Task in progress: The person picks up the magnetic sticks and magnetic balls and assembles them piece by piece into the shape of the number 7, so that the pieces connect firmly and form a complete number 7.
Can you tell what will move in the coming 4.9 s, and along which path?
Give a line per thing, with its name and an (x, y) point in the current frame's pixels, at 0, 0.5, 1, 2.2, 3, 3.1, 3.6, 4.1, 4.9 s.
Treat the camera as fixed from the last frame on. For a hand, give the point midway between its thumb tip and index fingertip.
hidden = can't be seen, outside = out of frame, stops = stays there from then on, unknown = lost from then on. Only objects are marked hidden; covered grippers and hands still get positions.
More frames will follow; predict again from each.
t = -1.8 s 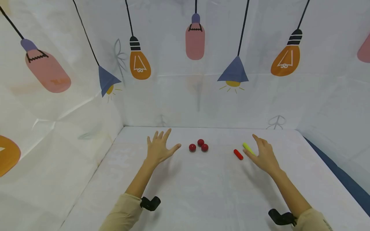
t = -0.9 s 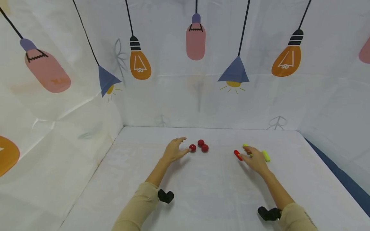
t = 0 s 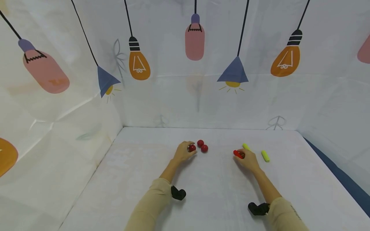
red magnetic ball: (193, 148) (192, 149) (192, 152) (196, 158) (198, 159) (198, 159) (201, 159) stops
red magnetic stick: (238, 155) (238, 154) (235, 155) (227, 158) (228, 160) (228, 160) (227, 159) (223, 160) (215, 160)
left hand: (196, 149) (194, 151) (193, 154) (197, 159) (200, 160) (200, 160) (203, 161) stops
right hand: (239, 156) (240, 156) (237, 156) (228, 160) (229, 161) (229, 161) (228, 162) (224, 162) (216, 162)

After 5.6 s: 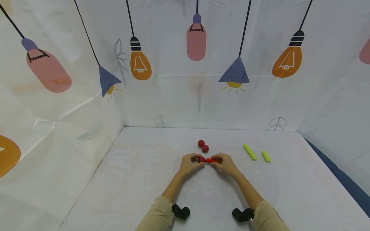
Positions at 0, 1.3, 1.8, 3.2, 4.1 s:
red magnetic ball: (205, 149) (205, 149) (205, 149) (205, 149) (213, 150)
right hand: (212, 163) (215, 163) (214, 153) (206, 150) (214, 151)

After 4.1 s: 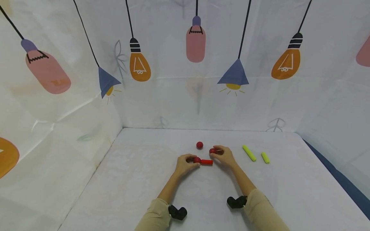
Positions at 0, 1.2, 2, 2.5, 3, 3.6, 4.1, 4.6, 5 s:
red magnetic ball: (212, 151) (219, 161) stops
right hand: (213, 152) (219, 163) (217, 165) (217, 164) (217, 164) (222, 164) (238, 160) (259, 156) (271, 155)

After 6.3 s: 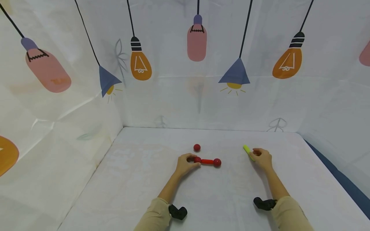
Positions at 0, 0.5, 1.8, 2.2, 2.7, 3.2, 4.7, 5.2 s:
long yellow magnetic stick: (249, 153) (249, 152) (240, 160) (235, 164) (225, 172) (219, 176) (215, 175) (215, 175)
right hand: (255, 153) (253, 153) (243, 159) (237, 163) (228, 171) (221, 175) (218, 172) (218, 172)

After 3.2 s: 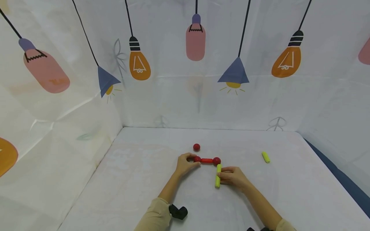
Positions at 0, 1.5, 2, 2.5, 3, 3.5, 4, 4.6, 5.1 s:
left hand: (199, 162) (199, 161) (197, 157) (193, 149) (196, 147) (196, 153) (200, 160) (199, 158) (205, 166)

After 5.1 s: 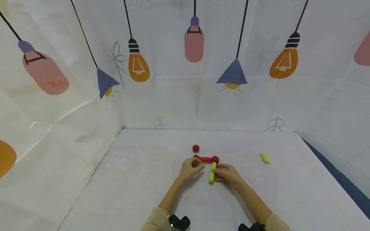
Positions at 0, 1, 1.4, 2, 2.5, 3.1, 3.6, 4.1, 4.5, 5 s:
short yellow magnetic stick: (265, 157) (265, 157) (265, 157) (265, 157) (265, 156) (264, 157) (250, 165) (234, 173) (224, 183) (215, 191)
left hand: (204, 166) (215, 172) stops
right hand: (216, 170) (218, 174) (236, 167) (271, 155) (269, 158) (268, 158) (254, 165) (236, 174) (225, 183) (216, 191)

